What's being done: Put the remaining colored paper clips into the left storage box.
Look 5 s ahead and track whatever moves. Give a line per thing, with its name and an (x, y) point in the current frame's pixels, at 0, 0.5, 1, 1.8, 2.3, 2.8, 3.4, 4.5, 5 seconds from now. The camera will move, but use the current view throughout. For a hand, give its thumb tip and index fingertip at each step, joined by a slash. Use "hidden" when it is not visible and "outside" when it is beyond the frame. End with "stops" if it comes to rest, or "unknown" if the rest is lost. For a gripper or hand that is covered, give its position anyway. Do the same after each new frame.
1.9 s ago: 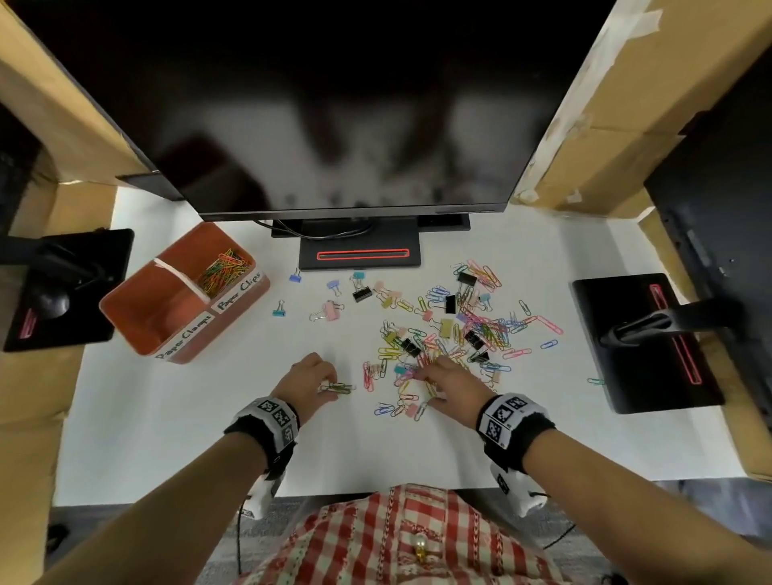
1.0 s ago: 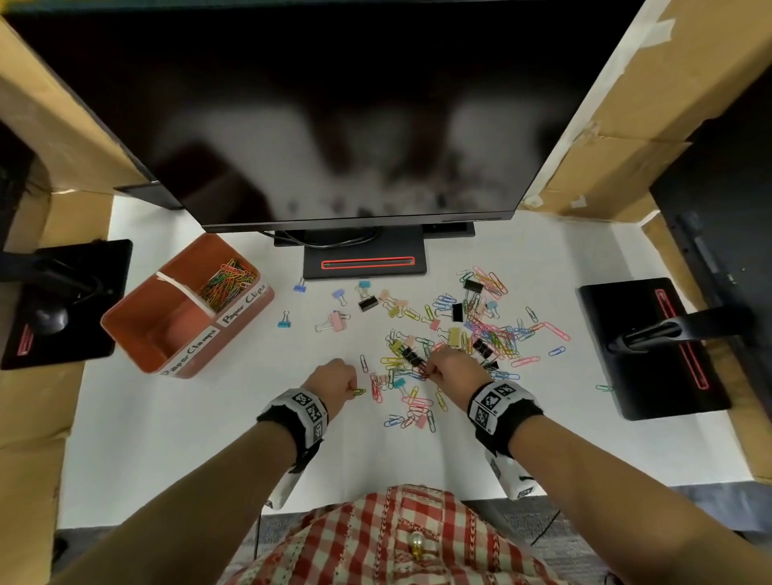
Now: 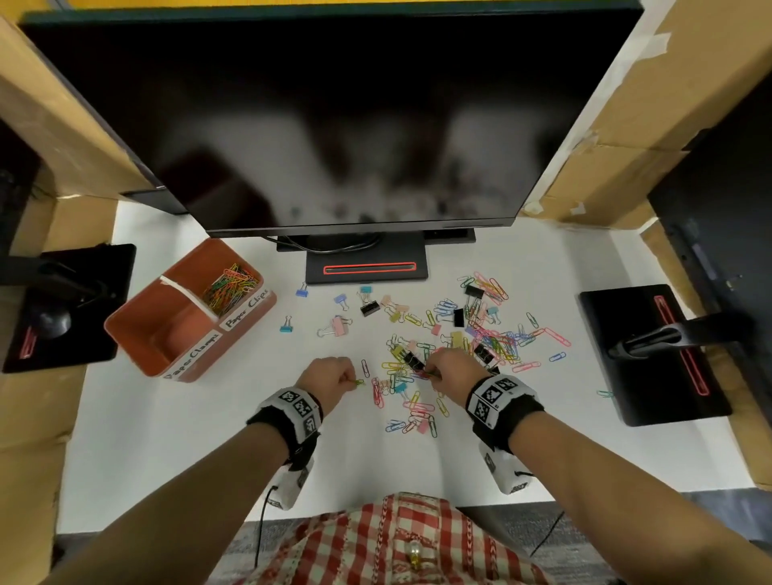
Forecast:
bunch of yellow and green paper clips: (358, 382) (220, 264) hidden hidden hidden hidden hidden hidden hidden
small bunch of colored paper clips: (426, 374) (253, 270) hidden hidden hidden hidden hidden hidden hidden
bunch of pink and red paper clips: (376, 392) (376, 392) (376, 392) (376, 392) (379, 390) (379, 378) (380, 372) (387, 359) (340, 363)
bunch of mostly yellow paper clips: hidden hidden hidden hidden hidden (422, 386) (432, 370) (426, 367) (428, 347)
left hand: (353, 379)/(350, 377) (218, 272)/(215, 269) (250, 295)/(249, 289) (326, 408)/(324, 409) (385, 399)/(371, 383) (379, 383)/(375, 376) (378, 377)/(373, 365) (381, 358)/(385, 357) (338, 361)/(342, 350)
right hand: (436, 374)/(429, 372) (254, 275)/(249, 273) (284, 290)/(277, 289) (432, 422)/(423, 397) (420, 402)/(411, 385) (429, 386)/(424, 389) (432, 375)/(425, 349) (437, 364)/(429, 363) (436, 345)/(433, 349)

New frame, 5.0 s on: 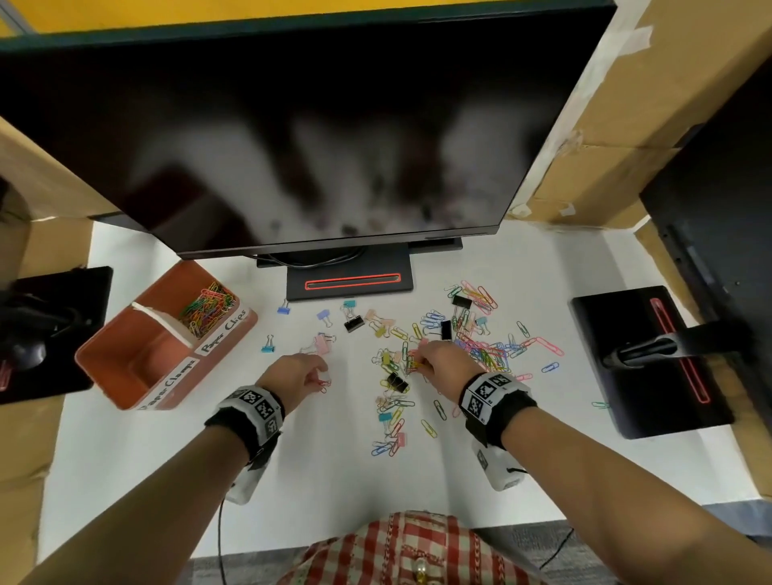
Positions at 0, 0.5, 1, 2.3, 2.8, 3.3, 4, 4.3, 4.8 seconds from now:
black binder clip: (397, 382) (397, 382) (397, 382) (397, 382) (397, 382) (397, 382) (391, 374) (361, 354) (366, 349)
bunch of pink and red paper clips: (323, 384) (326, 383) (316, 357) hidden hidden hidden hidden hidden hidden
bunch of mostly yellow paper clips: (414, 363) (407, 366) (376, 337) hidden hidden hidden hidden hidden hidden
bunch of pink and green paper clips: hidden hidden hidden hidden (415, 389) (413, 390) (420, 377) (417, 376) (391, 357)
left hand: (320, 382)/(325, 369) (322, 380)/(324, 379) (309, 361)/(313, 360) (386, 403)/(377, 378) (370, 373)/(359, 354) (373, 379)/(377, 370) (383, 370)/(388, 365) (355, 348)/(355, 347) (356, 351)/(358, 349)
right hand: (422, 361)/(419, 365) (408, 368)/(412, 364) (380, 338)/(379, 338) (433, 400)/(429, 380) (426, 400)/(423, 376) (426, 390)/(415, 381) (427, 380)/(418, 362) (413, 380)/(418, 373) (397, 365)/(389, 347)

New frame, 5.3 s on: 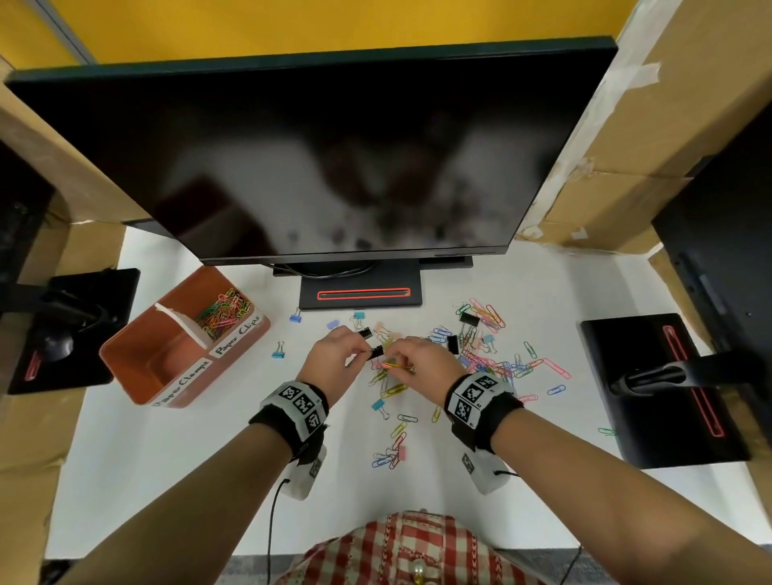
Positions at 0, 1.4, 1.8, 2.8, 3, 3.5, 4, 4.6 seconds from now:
black binder clip: (376, 352) (340, 368) stops
bunch of pink and green paper clips: (390, 363) (432, 385) (438, 395) (419, 380) (396, 369) (217, 293) hidden hidden
small bunch of yellow paper clips: hidden hidden (397, 388) (383, 378) (359, 346) (205, 297) hidden hidden
left hand: (366, 354)/(370, 352) (338, 354)/(340, 349) (397, 392)/(390, 394) (380, 375)/(376, 374) (362, 350)/(356, 354) (210, 295)/(201, 293) (288, 340)/(289, 335) (397, 465)/(388, 440)
right hand: (389, 367)/(385, 356) (433, 384)/(436, 386) (441, 400)/(446, 389) (432, 381)/(422, 380) (420, 367)/(408, 370) (224, 293)/(216, 292) (342, 357)/(338, 354) (415, 449)/(399, 436)

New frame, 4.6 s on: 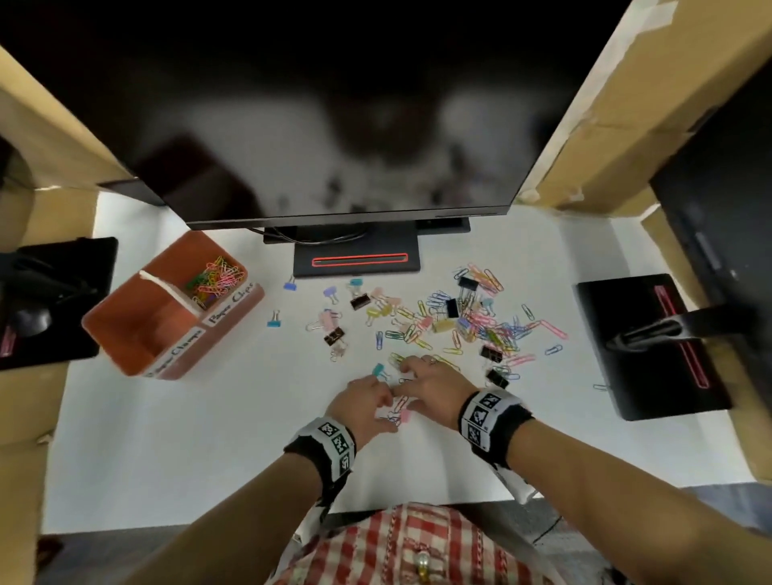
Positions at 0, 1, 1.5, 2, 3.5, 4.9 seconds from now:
bunch of blue and pink paper clips: (393, 414) (351, 370) (348, 374) (355, 382) (370, 344) (401, 335)
bunch of mixed-color paper clips: hidden (423, 360) (421, 360) (424, 362) (422, 377) (419, 363)
left hand: (400, 427)/(390, 404) (356, 366)/(350, 366) (344, 377)/(348, 374) (355, 379)/(353, 377) (372, 343)/(372, 342) (397, 333)/(399, 325)
right hand: (417, 411)/(400, 400) (429, 368)/(419, 357) (428, 362)/(426, 361) (432, 367)/(425, 363) (424, 375)/(420, 375) (427, 362)/(420, 361)

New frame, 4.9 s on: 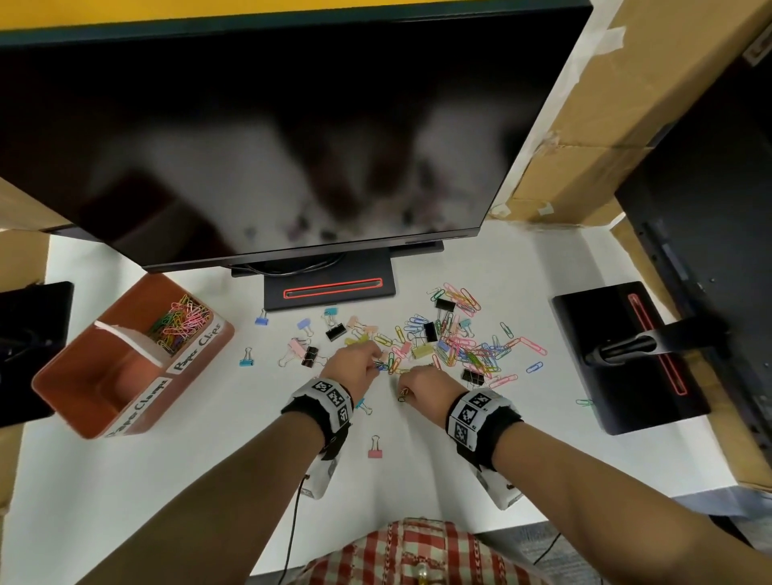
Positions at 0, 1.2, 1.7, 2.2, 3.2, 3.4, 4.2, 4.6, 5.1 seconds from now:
bunch of blue and pink paper clips: (380, 364) (364, 361) (177, 299) hidden hidden hidden hidden hidden hidden
bunch of mixed-color paper clips: (401, 392) (389, 366) (217, 310) hidden hidden hidden hidden hidden hidden
left hand: (375, 363)/(378, 354) (355, 356)/(356, 357) (177, 311)/(176, 308) (183, 286)/(194, 272) (403, 343)/(410, 326) (392, 336)/(402, 320) (400, 334)/(402, 335) (416, 329)/(418, 306) (410, 323)/(409, 322)
right hand: (408, 391)/(401, 390) (405, 367)/(397, 370) (229, 313)/(223, 314) (242, 319)/(234, 320) (441, 352)/(454, 328) (438, 356)/(456, 336) (455, 336)/(453, 337) (465, 300)/(464, 293) (468, 307)/(463, 303)

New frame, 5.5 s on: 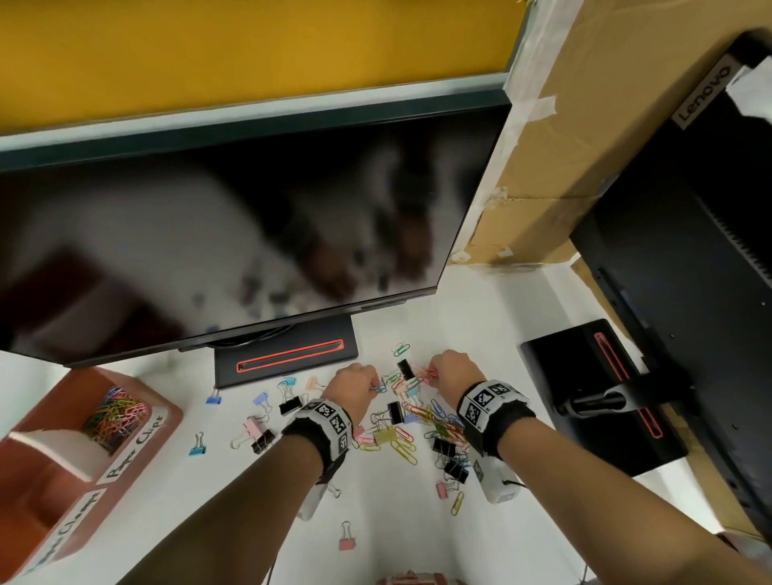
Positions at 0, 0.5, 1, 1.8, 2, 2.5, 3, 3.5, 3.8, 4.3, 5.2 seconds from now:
black binder clip: (405, 369) (405, 369) (405, 369) (405, 369) (405, 369) (401, 372) (365, 409) (365, 409) (365, 409) (365, 409) hidden
bunch of pink, orange and yellow paper clips: (428, 375) (377, 355) (85, 394) hidden hidden hidden hidden hidden hidden hidden hidden
small bunch of blue paper clips: (379, 387) (322, 369) (62, 411) hidden hidden hidden hidden hidden hidden hidden hidden
left hand: (373, 385)/(375, 378) (322, 377)/(324, 374) (50, 397)/(68, 397) (339, 402)/(345, 386) (364, 398)/(368, 377) (379, 377)/(375, 371) (359, 371)/(357, 366) (390, 381)/(390, 370) (380, 375)/(385, 376) (374, 369)/(378, 367) (371, 389)/(376, 383)
right hand: (438, 376)/(437, 376) (374, 358)/(379, 358) (84, 401)/(95, 392) (409, 390)/(394, 375) (441, 382)/(422, 357) (432, 375)/(397, 350) (424, 384)/(417, 376) (426, 379)/(420, 373) (429, 385)/(422, 384) (432, 371)/(433, 376) (422, 377)/(420, 378)

